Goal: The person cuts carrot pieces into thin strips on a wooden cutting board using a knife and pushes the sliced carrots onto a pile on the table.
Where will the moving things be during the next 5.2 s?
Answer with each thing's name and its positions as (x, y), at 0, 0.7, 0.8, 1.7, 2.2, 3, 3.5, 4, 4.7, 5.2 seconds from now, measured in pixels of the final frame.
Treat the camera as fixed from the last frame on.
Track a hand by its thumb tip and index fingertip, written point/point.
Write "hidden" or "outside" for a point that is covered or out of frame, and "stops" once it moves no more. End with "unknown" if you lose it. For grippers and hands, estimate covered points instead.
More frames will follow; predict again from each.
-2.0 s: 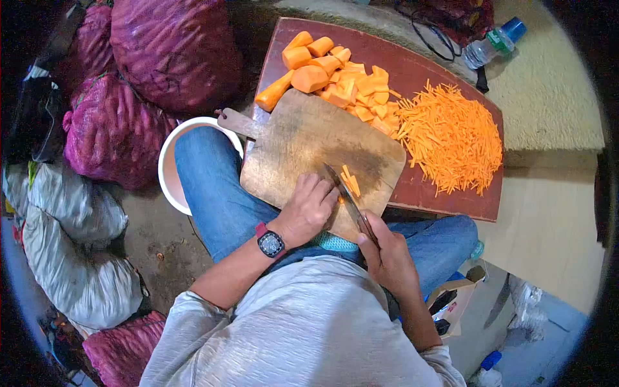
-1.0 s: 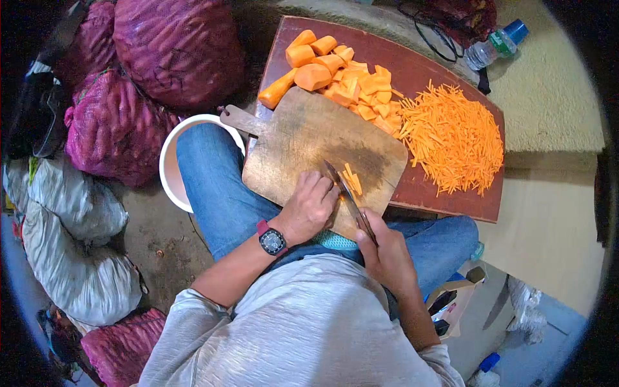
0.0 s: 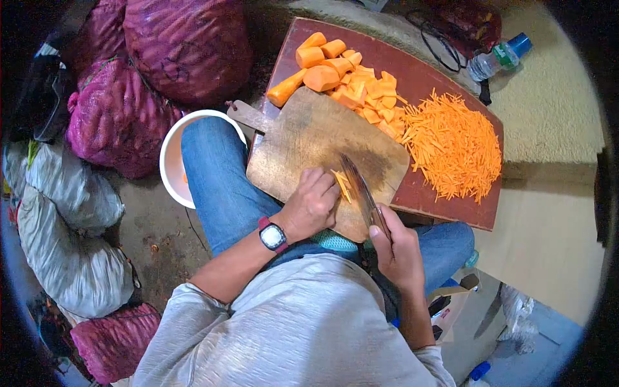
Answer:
kitchen knife with wooden handle: (363, 193) (377, 188) (384, 181) (399, 166) (444, 151) (440, 154) (440, 154) (439, 154) (430, 159) (444, 153)
carrot slices cut into strips: (342, 186) (368, 165) (377, 158) hidden hidden hidden hidden hidden hidden hidden
left hand: (329, 208)/(341, 189) (326, 189)/(326, 187) (328, 190)/(326, 189) (328, 191)/(326, 188) (330, 190)/(328, 186) (388, 130)/(403, 121) (385, 131)/(396, 120) (392, 92)/(386, 82) (377, 87)/(373, 83) (374, 79)/(375, 77)
right hand: (374, 228)/(375, 206) (393, 218)/(392, 198) (396, 213)/(396, 192) (414, 197)/(411, 177) (443, 177)/(444, 161) (437, 178)/(438, 162) (437, 178)/(438, 162) (435, 178)/(437, 160) (430, 180)/(426, 162) (445, 171)/(440, 158)

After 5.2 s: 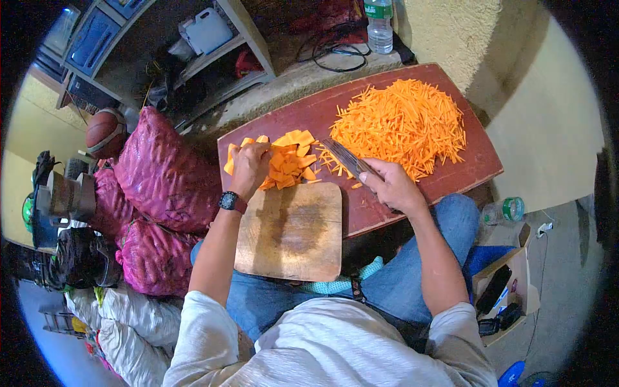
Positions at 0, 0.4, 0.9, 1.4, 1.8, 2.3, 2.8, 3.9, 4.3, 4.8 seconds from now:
kitchen knife with wooden handle: (351, 163) (350, 169) (349, 163) (351, 167) (322, 205) (307, 240) (310, 249) (296, 240) (296, 242) (290, 240)
small stack of carrot slices: hidden (271, 153) (300, 156) (303, 198) (289, 234) stops
left hand: (268, 154)/(269, 151) (271, 154)/(268, 156) (299, 154)/(301, 160) (294, 198)/(291, 198) (295, 249)/(288, 240) (294, 247)/(293, 236) (294, 250)/(296, 235) (292, 252)/(293, 235) stops
right hand: (361, 177)/(355, 168) (358, 181)/(351, 171) (361, 180)/(352, 170) (361, 182)/(354, 170) (338, 222)/(333, 210) (318, 260)/(315, 243) (327, 278)/(326, 256) (307, 263)/(305, 246) (306, 265)/(303, 248) (301, 261)/(299, 242)

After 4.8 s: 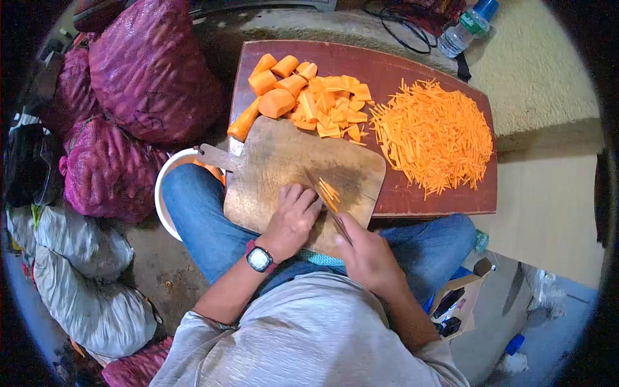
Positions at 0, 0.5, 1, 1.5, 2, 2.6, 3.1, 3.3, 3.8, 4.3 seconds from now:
kitchen knife with wooden handle: (329, 207) (323, 201) (329, 210) (321, 198) (328, 210) (319, 198) (327, 210) (322, 200) (329, 203) (333, 226)
left hand: (314, 218)/(321, 198) (314, 218)/(320, 198) (313, 218)/(319, 198) (314, 217)/(318, 198) (315, 219)/(318, 199) (314, 221)/(317, 202) (313, 222)/(315, 203) (313, 222)/(315, 203) (304, 201)/(305, 195) (328, 203)/(337, 166)
right hand: (339, 238)/(339, 213) (335, 233)/(336, 213) (336, 240)/(336, 218) (332, 229)/(332, 207) (340, 241)/(338, 218) (330, 231)/(330, 208) (336, 239)/(334, 217) (334, 232)/(334, 212) (341, 237)/(342, 210) (333, 254)/(336, 235)

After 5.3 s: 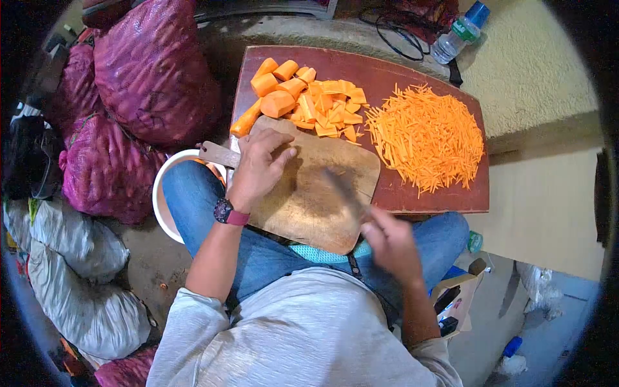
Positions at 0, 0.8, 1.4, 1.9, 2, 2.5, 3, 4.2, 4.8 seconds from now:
kitchen knife with wooden handle: (348, 197) (361, 174) (360, 177) (390, 169) (385, 167) (421, 147) (457, 150) (451, 143) (472, 160)
left hand: (292, 151)/(288, 142) (299, 158)/(300, 148) (301, 159)/(301, 148) stops
right hand: (368, 224)/(365, 208) (372, 212)/(382, 188) (372, 207)/(369, 184) (397, 200)/(398, 180) (391, 199)/(391, 181) (421, 171)/(424, 158) (466, 157)/(462, 156) (449, 167)/(453, 156) (474, 161)/(472, 160)

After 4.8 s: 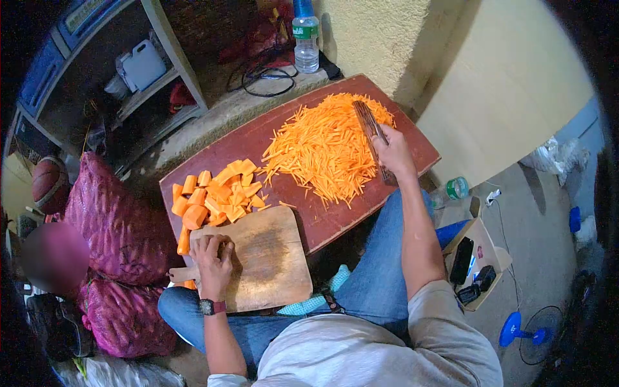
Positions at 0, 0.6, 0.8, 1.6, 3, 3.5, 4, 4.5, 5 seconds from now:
kitchen knife with wooden handle: (371, 137) (378, 135) (367, 127) (343, 158) (298, 175) (297, 182) (274, 237) (278, 266) (268, 263)
small stack of carrot slices: hidden hidden hidden hidden (222, 181) (252, 236) (245, 251) (246, 262) (245, 261)
pile of thin carrot strips: (331, 145) (324, 144) (330, 145) (347, 133) (337, 141) stops
left hand: (230, 246)/(225, 240) (229, 247)/(225, 241) (230, 246)/(225, 242) (320, 135)/(318, 132) (226, 183)/(224, 176) (247, 240)/(247, 232) (244, 266)/(235, 252) (240, 276)/(241, 265) (244, 281)/(243, 266)
right hand: (373, 136)/(373, 137) (386, 127)/(383, 129) (371, 141)/(368, 141) (340, 177)/(334, 166) (315, 191)/(314, 180) (315, 197)/(309, 180) (294, 248)/(285, 235) (300, 280)/(295, 267) (285, 277)/(279, 264)

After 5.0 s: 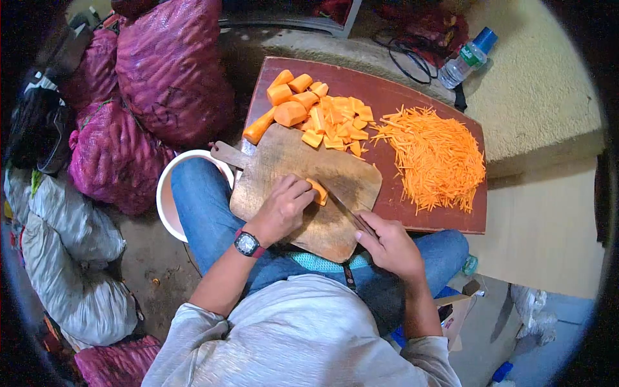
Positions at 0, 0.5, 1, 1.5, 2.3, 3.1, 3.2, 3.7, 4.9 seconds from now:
kitchen knife with wooden handle: (349, 211) (350, 224) (327, 207) (320, 199) stops
right hand: (358, 235)/(357, 219) (353, 242)/(352, 227) (340, 241)/(341, 221) (335, 234)/(336, 212) (332, 231)/(332, 211) (331, 228)/(332, 211) (331, 230)/(331, 212) (331, 228)/(330, 212) (331, 227)/(333, 217)

